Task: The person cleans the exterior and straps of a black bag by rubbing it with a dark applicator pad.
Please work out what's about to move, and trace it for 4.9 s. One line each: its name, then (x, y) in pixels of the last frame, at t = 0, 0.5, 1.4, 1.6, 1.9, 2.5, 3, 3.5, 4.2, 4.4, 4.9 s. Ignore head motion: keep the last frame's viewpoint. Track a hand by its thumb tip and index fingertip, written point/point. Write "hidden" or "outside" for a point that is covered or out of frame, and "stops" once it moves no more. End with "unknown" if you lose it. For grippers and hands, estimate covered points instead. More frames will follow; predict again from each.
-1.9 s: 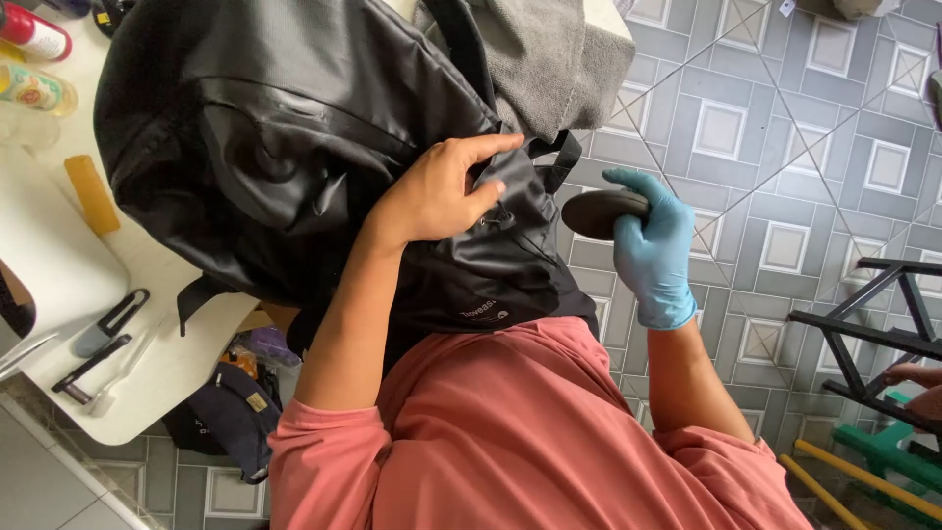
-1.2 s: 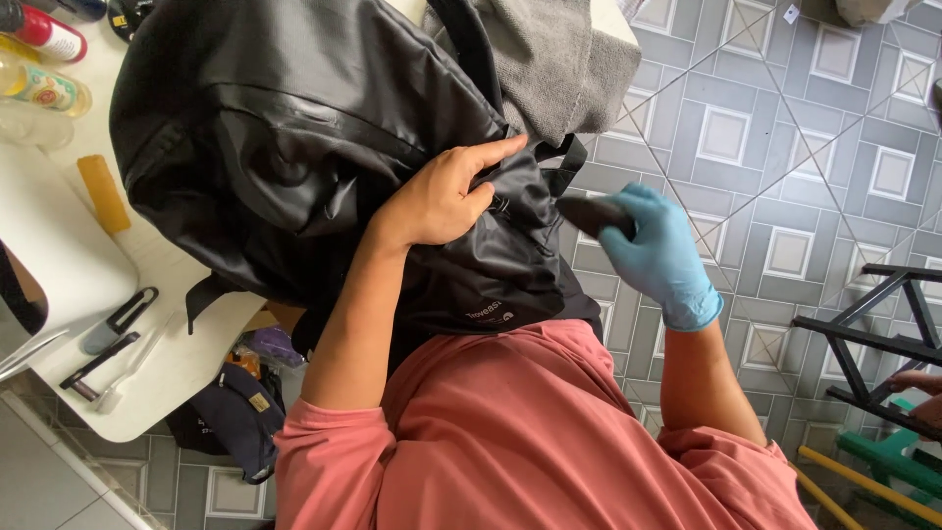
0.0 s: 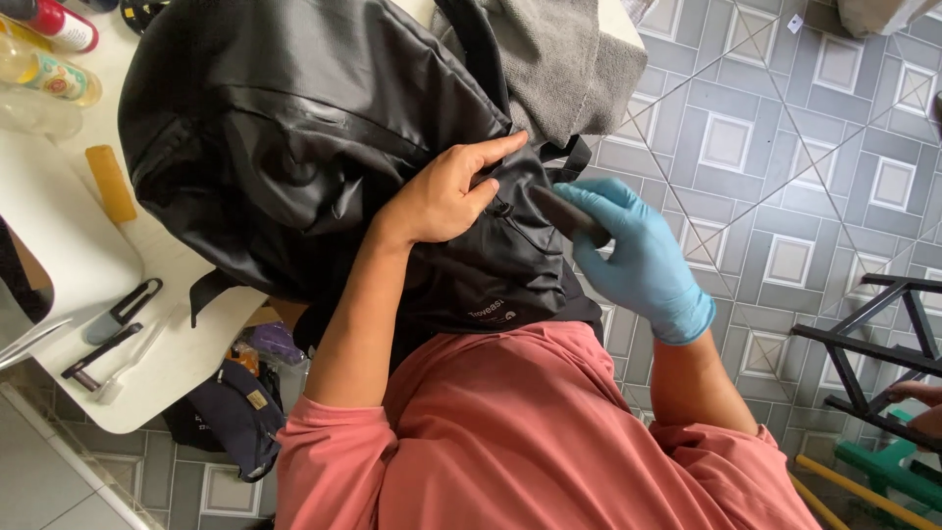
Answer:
dark round applicator pad: (570, 216) (561, 259) (634, 191) (628, 182) (591, 185) (467, 187) (481, 165) (591, 216) (592, 232) (542, 229) (542, 245)
left hand: (490, 182)/(528, 134) (492, 181)/(531, 137) (563, 279)/(573, 223) (564, 284)/(574, 226) (568, 284)/(581, 230) (376, 138)/(366, 69) (376, 145)/(389, 76) (452, 172)/(472, 140) (510, 213)/(492, 237) (505, 189)/(472, 213) (499, 183)/(465, 203)
right hand: (579, 239)/(549, 191) (574, 271)/(539, 247) (649, 214)/(632, 170) (641, 210)/(630, 159) (605, 201)/(597, 166) (492, 210)/(454, 187) (498, 198)/(467, 154) (620, 232)/(583, 198) (604, 208)/(593, 220) (550, 215)/(536, 220) (552, 263)/(535, 224)

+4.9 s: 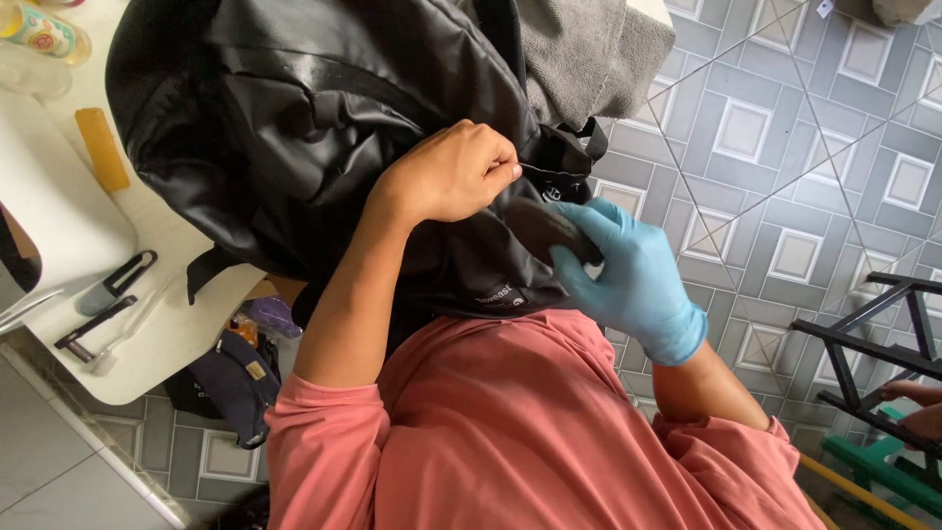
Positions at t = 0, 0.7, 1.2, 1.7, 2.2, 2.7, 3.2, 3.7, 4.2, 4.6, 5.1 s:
dark round applicator pad: (553, 234) (511, 235) (520, 229) (523, 228) (638, 229) (606, 166) (600, 211) (586, 213) (565, 203) (577, 198) (622, 211)
left hand: (512, 167)/(475, 187) (502, 160)/(470, 182) (505, 160)/(470, 181) (508, 167)/(470, 185) (489, 217)/(499, 227) (522, 227)/(489, 243) (501, 232)/(455, 254) (501, 234)/(456, 254) (501, 230)/(456, 254) (504, 228)/(456, 252) (504, 224)/(498, 221)
right hand: (562, 253)/(548, 212) (528, 263)/(504, 219) (534, 255)/(506, 209) (531, 256)/(507, 213) (656, 247)/(619, 215) (610, 183)/(608, 133) (609, 220)/(591, 199) (602, 223)/(580, 209) (569, 210)/(551, 194) (585, 200)/(567, 177) (628, 217)/(620, 193)

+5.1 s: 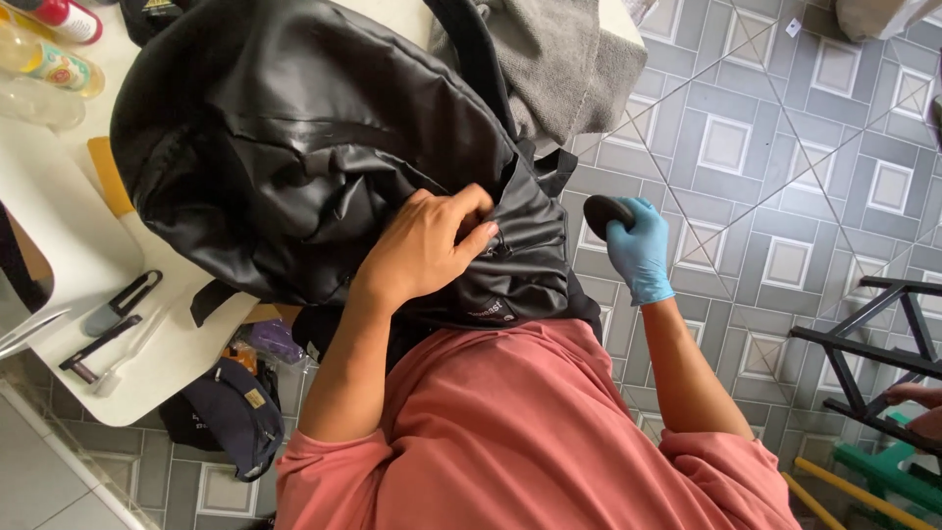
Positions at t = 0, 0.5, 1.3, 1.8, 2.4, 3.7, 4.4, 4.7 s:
dark round applicator pad: (608, 218) (602, 182) (505, 257) (490, 252) (602, 219) (593, 222) (650, 190) (593, 192)
left hand: (491, 227)/(486, 225) (514, 146)/(542, 99) (514, 151)/(547, 129) (508, 150)/(539, 125) (511, 220)/(500, 185) (455, 188)/(469, 196) (539, 267)/(549, 248) (542, 256)/(515, 163)
right hand: (615, 223)/(605, 201) (616, 202)/(598, 162) (518, 286)/(490, 254) (505, 271)/(469, 249) (613, 233)/(580, 203) (606, 231)/(577, 209) (659, 205)/(644, 171) (602, 213)/(649, 144)

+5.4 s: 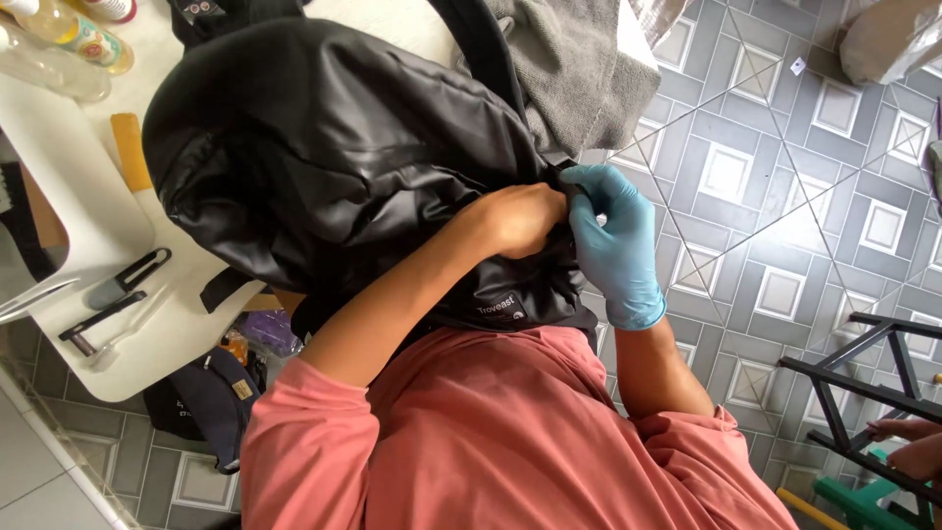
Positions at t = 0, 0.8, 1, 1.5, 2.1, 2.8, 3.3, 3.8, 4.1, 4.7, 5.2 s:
black leather backpack: (368, 183) (364, 171) (366, 174) (369, 166) (361, 187) (366, 188) (365, 185) (367, 184) (368, 182) (370, 170) (374, 161)
dark round applicator pad: (575, 202) (539, 201) (512, 145) (659, 183) (553, 168) (575, 202) (604, 208) (629, 220) (568, 231) (573, 253) (578, 242)
left hand: (551, 223)/(559, 225) (541, 195)/(494, 215) (492, 119)/(490, 151) (587, 244)/(561, 194) (509, 304)/(471, 324) (502, 305)/(466, 329) (497, 295)/(457, 321) (493, 293)/(455, 318) (496, 289)/(458, 315) (525, 177)/(577, 145) (508, 163)/(563, 150)
right hand: (576, 197)/(562, 171) (593, 188)/(582, 167) (603, 188)/(585, 172) (658, 196)/(687, 180) (552, 183)/(553, 143) (570, 213)/(581, 182) (606, 221)/(610, 195) (618, 229)/(618, 207) (561, 248)/(548, 219) (572, 269)/(555, 237) (567, 257)/(559, 219)

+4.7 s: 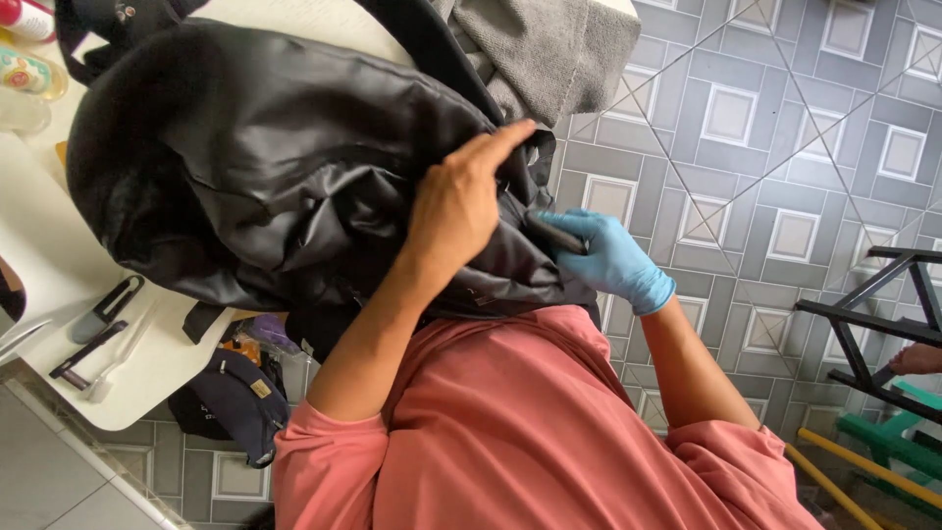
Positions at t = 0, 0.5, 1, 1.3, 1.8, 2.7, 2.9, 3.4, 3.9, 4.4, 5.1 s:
black leather backpack: (321, 180) (324, 170) (321, 172) (314, 170) (311, 174) (304, 176) (306, 179) (317, 176) (315, 177) (305, 196) hidden
dark round applicator pad: (556, 234) (562, 221) (570, 217) (590, 276) (548, 284) (585, 248) (563, 241) (558, 299) (529, 297) (518, 207) (468, 238)
left hand: (490, 164)/(542, 123) (470, 152)/(527, 130) (470, 158)/(517, 150) (466, 156)/(515, 145) (472, 156)/(510, 142) (496, 263)/(482, 192) (475, 219)/(489, 185) (505, 164)/(506, 129) (500, 174)/(503, 130) (362, 162)/(360, 101) unknown
right hand: (557, 251)/(536, 220) (552, 238)/(540, 200) (558, 236)/(560, 198) (598, 292)/(578, 279) (568, 291)/(525, 287) (601, 262)/(558, 229) (579, 255)/(535, 217) (560, 293)/(542, 289) (532, 295)/(529, 298) (537, 220)/(486, 179) (463, 268)/(441, 241)

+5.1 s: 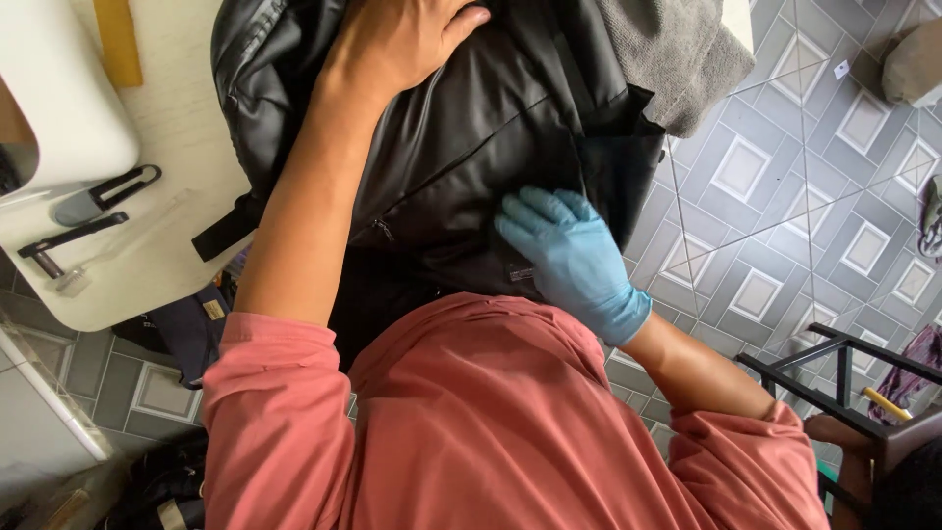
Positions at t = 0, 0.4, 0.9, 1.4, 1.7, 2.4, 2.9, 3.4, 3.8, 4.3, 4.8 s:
dark round applicator pad: (527, 228) (514, 160) (542, 152) (521, 174) (469, 278) (501, 179) (508, 146) (530, 121) (476, 203) (439, 282) (442, 261)
right hand: (513, 257)/(497, 223) (538, 204)/(500, 140) (565, 174)/(535, 130) (545, 191)/(514, 160) (497, 292)/(444, 277) (543, 203)/(480, 159) (539, 190)/(495, 127) (552, 171)/(516, 102) (511, 245)/(464, 185) (475, 290)/(413, 270) (476, 279)/(417, 250)

